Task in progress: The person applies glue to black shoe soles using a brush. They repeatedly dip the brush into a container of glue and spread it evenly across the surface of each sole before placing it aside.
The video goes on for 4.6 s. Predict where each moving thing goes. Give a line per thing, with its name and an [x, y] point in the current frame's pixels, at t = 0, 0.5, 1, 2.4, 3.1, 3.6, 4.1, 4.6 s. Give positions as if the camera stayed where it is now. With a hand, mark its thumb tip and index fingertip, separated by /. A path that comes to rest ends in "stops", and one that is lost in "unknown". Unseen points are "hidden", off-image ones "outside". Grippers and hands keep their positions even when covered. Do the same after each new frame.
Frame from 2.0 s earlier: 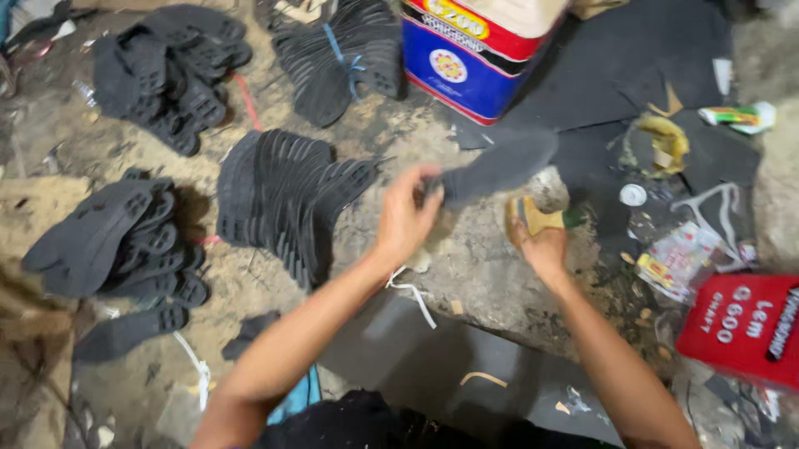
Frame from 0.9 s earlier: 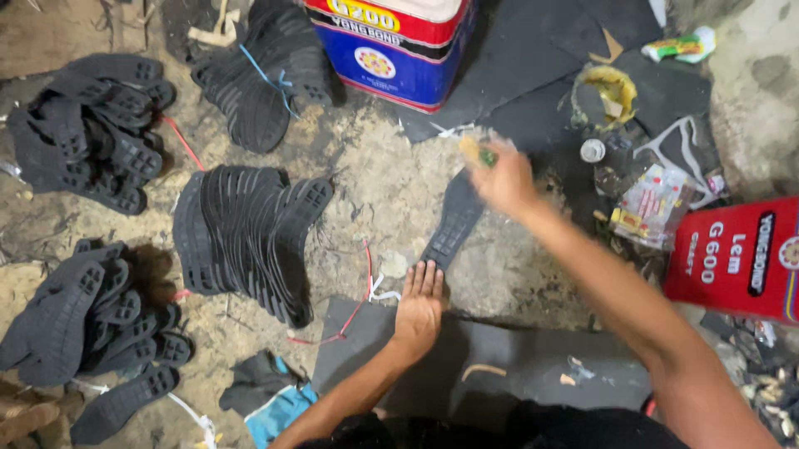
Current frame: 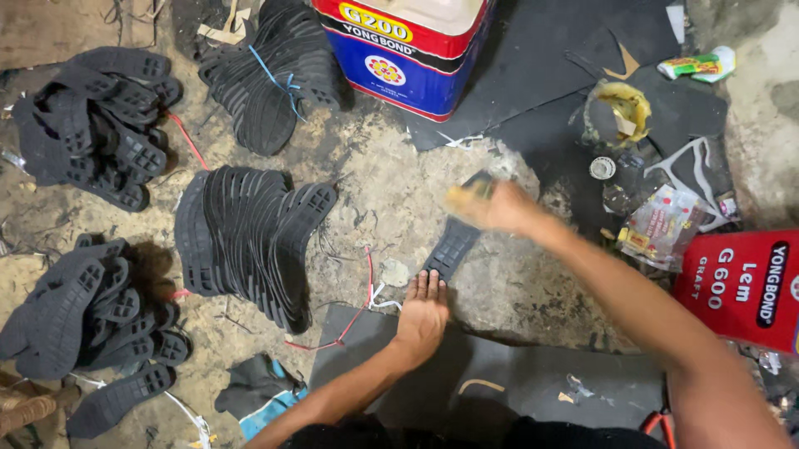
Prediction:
wooden paintbrush with green tip: [469, 197] [575, 208] [596, 250] [422, 280] [556, 263] [596, 272] [603, 279] [580, 277]
black shoe sole: [457, 233] [470, 243] [464, 236] [434, 243] [409, 254] [370, 273] [118, 280] [414, 309]
left hand: [439, 307]/[437, 278] [491, 204]/[492, 190] [466, 238]/[457, 226] [423, 338]/[423, 304] [388, 261]/[392, 256] [393, 317]/[407, 285] [150, 360]/[105, 339] [397, 346]/[413, 322]
right hand: [468, 196]/[461, 178] [540, 205]/[550, 193] [566, 240]/[574, 226] [427, 283]/[409, 266] [522, 253]/[538, 241] [564, 261]/[588, 244] [569, 268]/[601, 251] [540, 262]/[567, 238]

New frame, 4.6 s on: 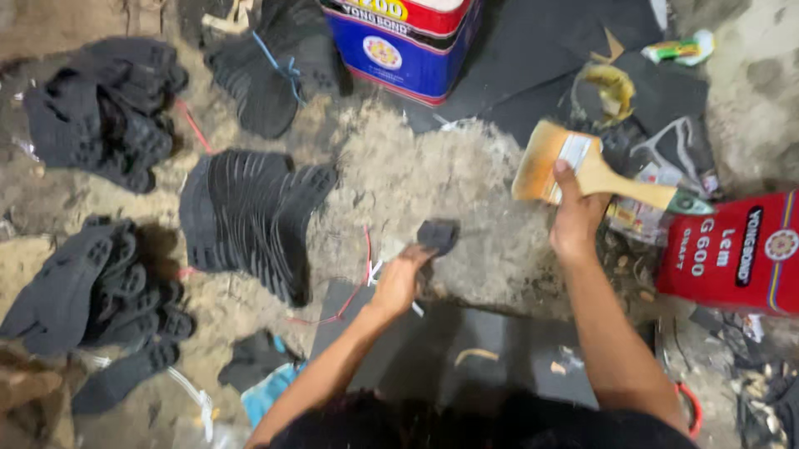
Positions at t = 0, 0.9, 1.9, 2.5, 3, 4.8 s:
wooden paintbrush with green tip: [594, 176] [484, 188] [428, 126] [479, 87] [410, 185] [456, 98]
black shoe sole: [436, 237] [442, 197] [437, 192] [445, 180] [446, 170] [418, 192]
left hand: [420, 272]/[434, 249] [437, 245]/[415, 215] [418, 254]/[417, 223] [420, 254]/[418, 222] [416, 254]/[415, 222] [392, 227]/[384, 210]
right hand: [557, 162]/[581, 144] [465, 192]/[464, 192] [420, 142]/[415, 118] [456, 105]/[468, 105] [407, 187]/[407, 166] [433, 112]/[448, 104]

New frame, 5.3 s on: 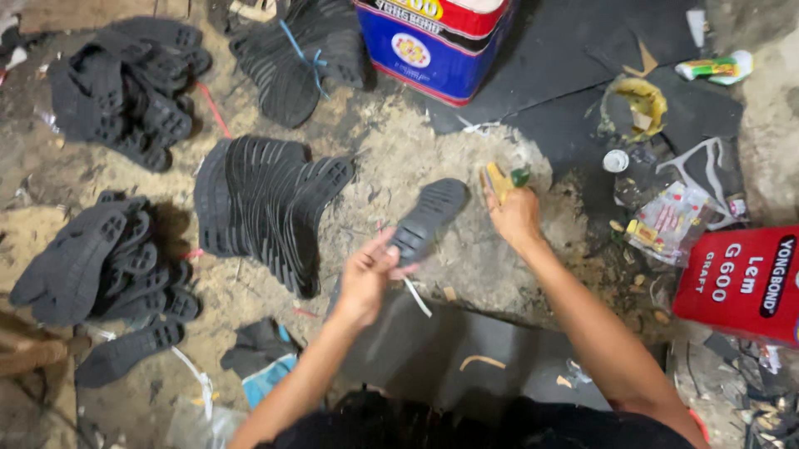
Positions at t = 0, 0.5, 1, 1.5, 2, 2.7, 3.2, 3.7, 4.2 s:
wooden paintbrush with green tip: [504, 181] [503, 184] [492, 187] [503, 189] [486, 207] [488, 121] [487, 148] [527, 146] [564, 191]
black shoe sole: [427, 221] [61, 348] [96, 350] stops
black shoe sole: [307, 217] [307, 217] [316, 199] [430, 142] [450, 211] [454, 207] [455, 205] [453, 203] [457, 212]
left hand: [394, 255]/[393, 232] [190, 337]/[174, 323] [335, 158]/[339, 135] [376, 152]/[364, 132] [430, 284]/[429, 259] [428, 289]/[435, 256] [430, 289]/[435, 256] [408, 234]/[398, 199] [486, 179]/[475, 150]
right hand: [488, 185]/[498, 169] [489, 192]/[503, 193] [485, 194]/[488, 173] [491, 197]/[497, 179] [470, 203]/[476, 192] [466, 141]/[476, 150] [472, 162]/[469, 153] [503, 144]/[514, 132] [536, 182]/[541, 182]

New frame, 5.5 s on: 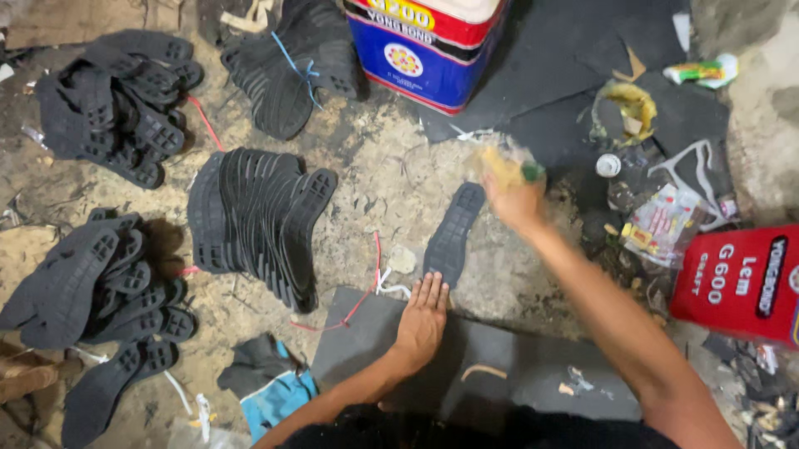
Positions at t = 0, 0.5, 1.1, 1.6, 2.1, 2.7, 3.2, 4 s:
wooden paintbrush with green tip: [509, 167] [537, 185] [603, 227] [601, 220] [599, 213] [529, 227] [529, 222] [465, 162]
black shoe sole: [451, 236] [457, 233] [241, 144] [459, 234] [298, 291] [461, 260] [481, 244] [442, 205]
left hand: [439, 314]/[442, 283] [444, 287]/[435, 258] [278, 203]/[248, 180] [428, 268]/[441, 248] [374, 284]/[383, 253] [452, 289]/[448, 248] [459, 279]/[458, 230] [426, 288]/[429, 256]
right hand: [473, 186]/[474, 182] [510, 182]/[524, 171] [571, 216]/[580, 207] [564, 209]/[575, 196] [566, 202]/[578, 190] [507, 230]/[512, 218] [499, 225]/[486, 225] [449, 189]/[451, 184]

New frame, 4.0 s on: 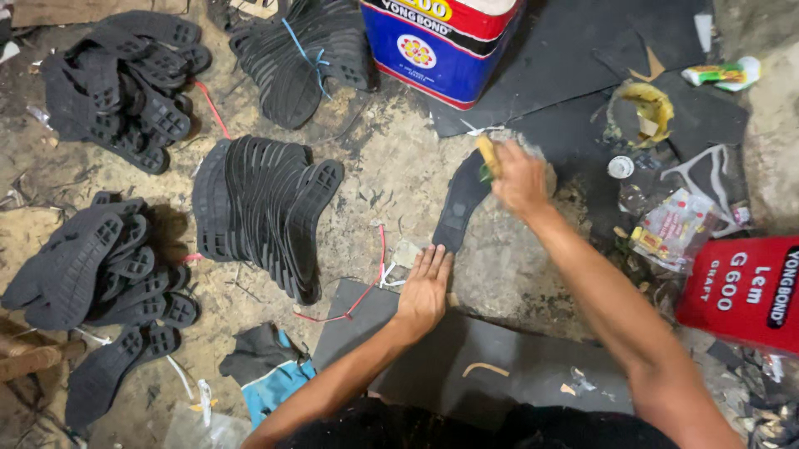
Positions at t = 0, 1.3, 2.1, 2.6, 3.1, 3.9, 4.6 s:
wooden paintbrush with green tip: [488, 158] [465, 224] [461, 197] [551, 153] [536, 240] [525, 237] [530, 239]
black shoe sole: [462, 202] [462, 197] [459, 191] [461, 196] [399, 206] [86, 388] [86, 388]
black shoe sole: [305, 223] [305, 223] [305, 223] [305, 223] [305, 223] [291, 236] [457, 184]
left hand: [440, 286]/[444, 254] [436, 283]/[439, 253] [434, 281]/[437, 249] [444, 256]/[440, 242] [356, 240]/[368, 252] [306, 207]/[297, 185] [398, 192]/[390, 166]
right hand: [470, 185]/[472, 180] [463, 236]/[467, 219] [459, 211]/[436, 201] [517, 154]/[522, 149] [512, 244]/[533, 258] [499, 238]/[513, 242] [503, 238]/[518, 253]

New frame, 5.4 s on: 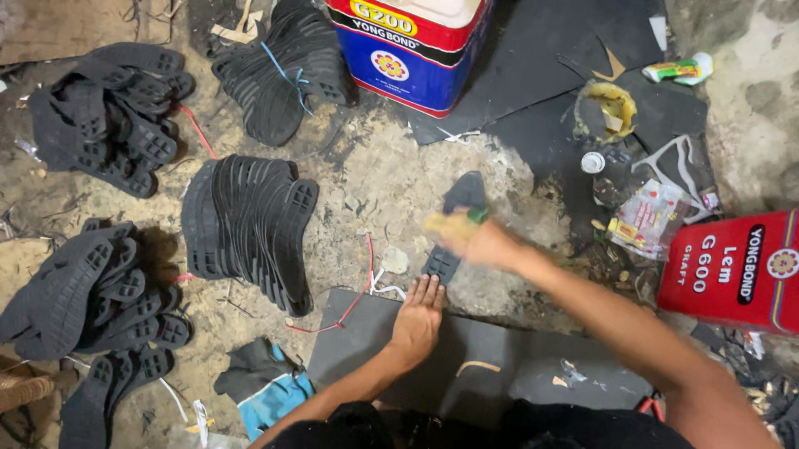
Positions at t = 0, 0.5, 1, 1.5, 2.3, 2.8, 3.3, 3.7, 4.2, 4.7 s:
wooden paintbrush with green tip: [454, 223] [441, 221] [507, 180] [515, 136] [583, 222] [494, 168] [478, 168] [508, 156] [559, 230] [595, 214]
black shoe sole: [454, 229] [455, 224] [458, 225] [460, 220] [464, 220] [441, 234] [440, 234] [443, 231] [447, 224] [82, 277]
left hand: [436, 316]/[438, 285] [438, 314]/[439, 282] [440, 307]/[439, 279] [445, 283]/[446, 269] [449, 259]/[433, 235] [430, 317]/[433, 288] [434, 311]/[434, 286] [435, 290]/[434, 275] [435, 249]/[428, 248] [245, 248]/[163, 250]
right hand: [454, 228]/[451, 214] [442, 222]/[443, 212] [492, 201]/[484, 197] [493, 145]/[503, 139] [552, 211]/[562, 205] [470, 192]/[475, 192] [457, 193]/[462, 183] [491, 168]/[502, 155] [529, 222]/[533, 217] [562, 204]/[569, 194]

